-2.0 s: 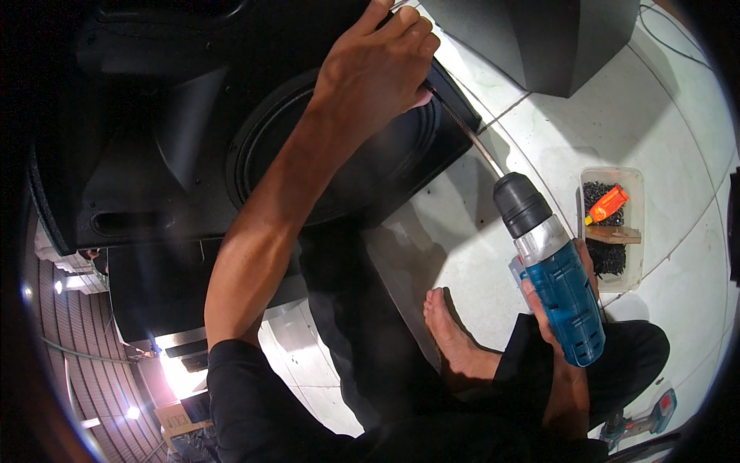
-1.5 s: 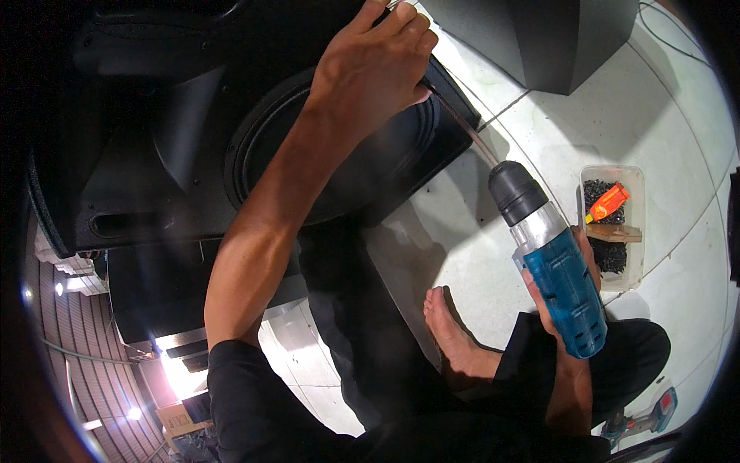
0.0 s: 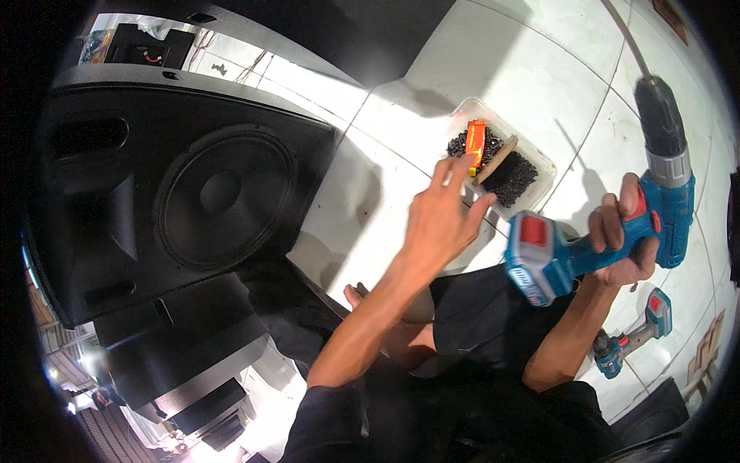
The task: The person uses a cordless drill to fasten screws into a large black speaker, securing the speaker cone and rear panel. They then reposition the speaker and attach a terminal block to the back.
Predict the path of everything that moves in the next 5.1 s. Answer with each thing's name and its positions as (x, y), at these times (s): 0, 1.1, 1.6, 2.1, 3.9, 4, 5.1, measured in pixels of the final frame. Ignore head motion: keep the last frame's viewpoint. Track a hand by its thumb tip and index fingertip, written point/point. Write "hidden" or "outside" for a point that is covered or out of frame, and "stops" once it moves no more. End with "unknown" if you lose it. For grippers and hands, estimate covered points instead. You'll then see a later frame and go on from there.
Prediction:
blue cordless drill with long bit: (661, 208) (619, 189) (450, 241) (458, 235) (425, 252) (424, 253) (424, 246)
clear plastic tub of screws: (499, 160) (506, 130) (498, 113) stops
small black screw: hidden hidden (282, 194) (280, 187) (300, 166) (299, 169) (300, 157)
left hand: (477, 189)/(470, 168) (478, 155)/(482, 142) (275, 183)/(274, 174) (273, 188)/(278, 178) (298, 167)/(305, 160) (297, 170)/(304, 162) (303, 162)/(305, 144)
right hand: (658, 243)/(635, 181) (602, 238)/(588, 170) (433, 289)/(441, 216) (437, 278)/(456, 216) (448, 237)/(425, 215) (446, 237)/(423, 216) (445, 233)/(433, 213)

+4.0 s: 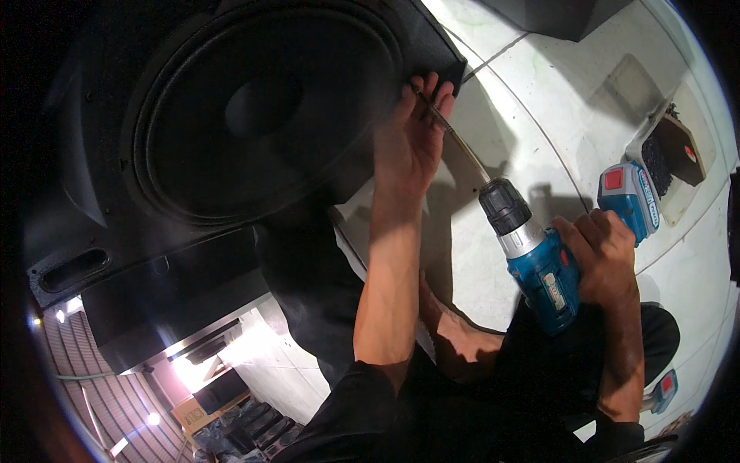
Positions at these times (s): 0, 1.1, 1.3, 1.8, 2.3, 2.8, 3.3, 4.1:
blue cordless drill with long bit: (536, 264) (539, 255) (537, 255) (537, 251) (534, 241) (530, 232) (531, 223) (534, 274)
small black screw: (416, 90) (418, 73) (415, 74) (415, 70) (414, 73) (417, 74) hidden hidden
left hand: (406, 90)/(419, 83) (416, 82)/(423, 59) (414, 82)/(420, 60) (414, 81)/(422, 58) (552, 229)/(528, 212) (547, 222)/(527, 209) (542, 211)/(533, 204) (649, 155)/(649, 142)
right hand: (565, 254)/(556, 221) (565, 249)/(567, 223) (565, 250)/(565, 224) (569, 244)/(566, 217) (564, 231)/(560, 205) (567, 224)/(560, 203) (565, 218)/(557, 188) (560, 256)/(551, 232)

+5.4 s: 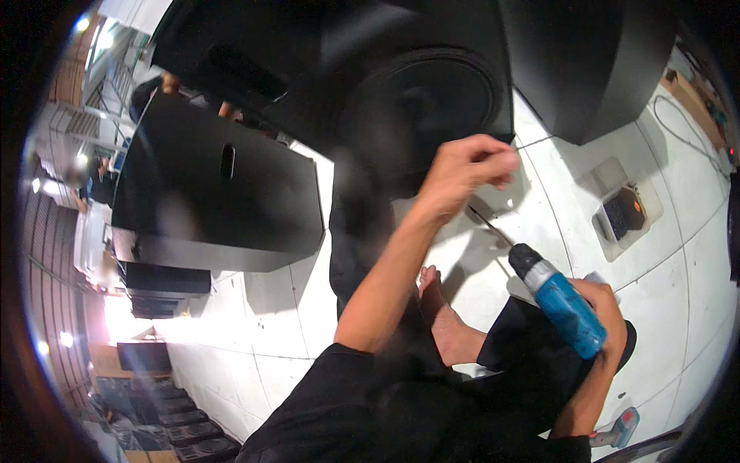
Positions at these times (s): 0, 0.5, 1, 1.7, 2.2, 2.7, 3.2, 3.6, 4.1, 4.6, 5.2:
blue cordless drill with long bit: (557, 299) (500, 324) (483, 323) (468, 312) (473, 312) (471, 313) (464, 311) (460, 305) (408, 260) (414, 258) (398, 246)
small black screw: hidden (369, 179) (359, 162) (363, 127) (361, 123) (360, 120) (353, 123) (347, 126) (369, 112) (387, 109) hidden
left hand: (515, 161)/(513, 159) (352, 170)/(364, 168) (346, 153)/(361, 152) (353, 130)/(377, 120) (354, 129)/(377, 117) (350, 128)/(374, 113) (346, 130)/(368, 114) (347, 132)/(364, 117) (385, 331)/(396, 294) (398, 334)/(411, 323) (385, 330)/(406, 319)
right hand: (554, 319)/(559, 287) (464, 345)/(493, 300) (442, 334)/(489, 288) (444, 314)/(480, 283) (445, 306)/(496, 282) (448, 317)/(494, 289) (439, 317)/(495, 289) (442, 307)/(494, 281) (412, 251)/(440, 211) (414, 143)/(419, 116) (420, 289)/(414, 260)

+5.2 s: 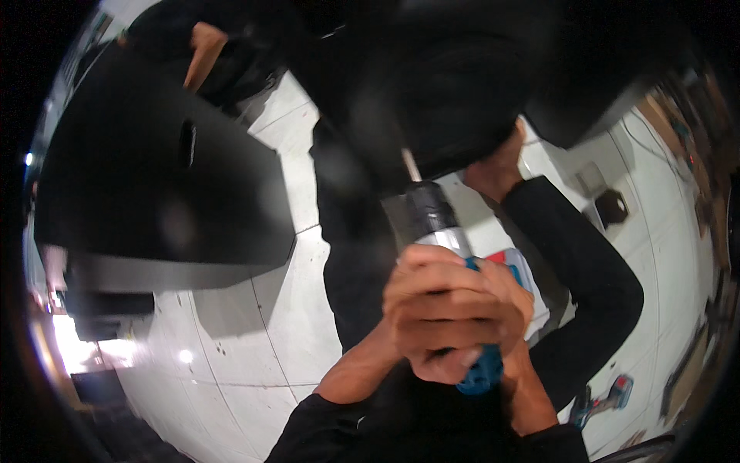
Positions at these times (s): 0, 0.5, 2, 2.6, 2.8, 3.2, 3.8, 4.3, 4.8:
blue cordless drill with long bit: (451, 249) (539, 324) (539, 300) (535, 300) (535, 299) (564, 307) (545, 321) (531, 312) (471, 292)
small black screw: hidden hidden hidden hidden hidden (533, 187) (383, 228) (391, 208) (403, 181)
left hand: (482, 347)/(494, 329) (598, 191)/(585, 190) (590, 197)/(587, 196) (593, 199)/(586, 197) (593, 194)/(587, 194) (527, 181)/(530, 177) (366, 219)/(380, 219) (379, 201)/(388, 203) (395, 179)/(404, 177)
right hand: (461, 295)/(462, 263) (520, 340)/(523, 311) (529, 316)/(519, 298) (524, 316)/(514, 295) (524, 315)/(514, 297) (549, 330)/(536, 313) (520, 351)/(509, 320) (503, 323)/(514, 289) (479, 295)/(472, 271)

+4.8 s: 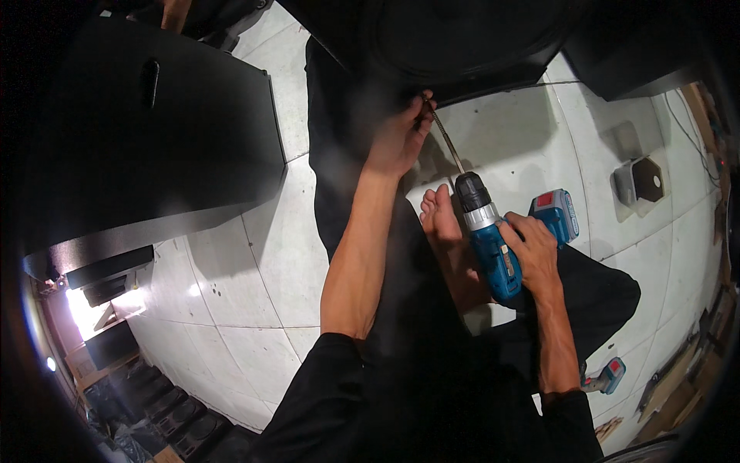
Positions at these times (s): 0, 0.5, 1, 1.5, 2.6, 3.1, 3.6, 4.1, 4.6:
blue cordless drill with long bit: (491, 245) (489, 243) (483, 243) (482, 241) (480, 237) (481, 236) (478, 235) (477, 233) (474, 227)
left hand: (415, 98)/(427, 96) (412, 96)/(422, 92) (413, 94)/(423, 91) (413, 92)/(423, 88) (414, 89)/(424, 85) (413, 90)/(422, 85) (413, 85)/(425, 84) (413, 85)/(423, 83) (437, 165)/(450, 189)
right hand: (499, 250)/(496, 222) (499, 245)/(495, 221) (492, 248)/(492, 222) (488, 248)/(489, 218) (485, 243)/(487, 215) (488, 241)/(488, 214) (485, 240)/(486, 211) (486, 240)/(484, 209) (484, 235)/(481, 206)

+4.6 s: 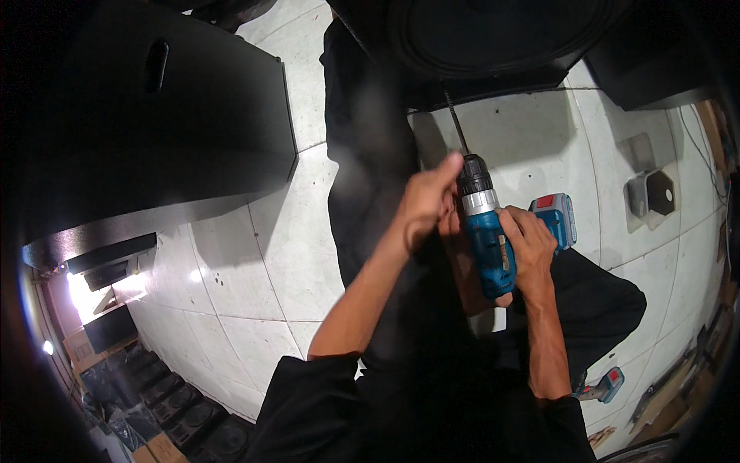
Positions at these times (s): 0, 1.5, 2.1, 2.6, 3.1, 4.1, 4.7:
blue cordless drill with long bit: (488, 229) (489, 224) (537, 316) (565, 291) (490, 263) (484, 261) (481, 261)
small black screw: hidden hidden (403, 131) (407, 117) (411, 58) (412, 53) (406, 47)
left hand: (454, 164)/(465, 189) (461, 210)/(472, 210) (402, 133)/(400, 128) (402, 105)/(408, 93) (396, 54)/(423, 51) stops
right hand: (497, 238)/(497, 209) (498, 234)/(499, 201) (504, 324)/(535, 289) (511, 316)/(546, 261) (473, 254)/(489, 257) (470, 247)/(483, 252) (481, 245)/(480, 255)

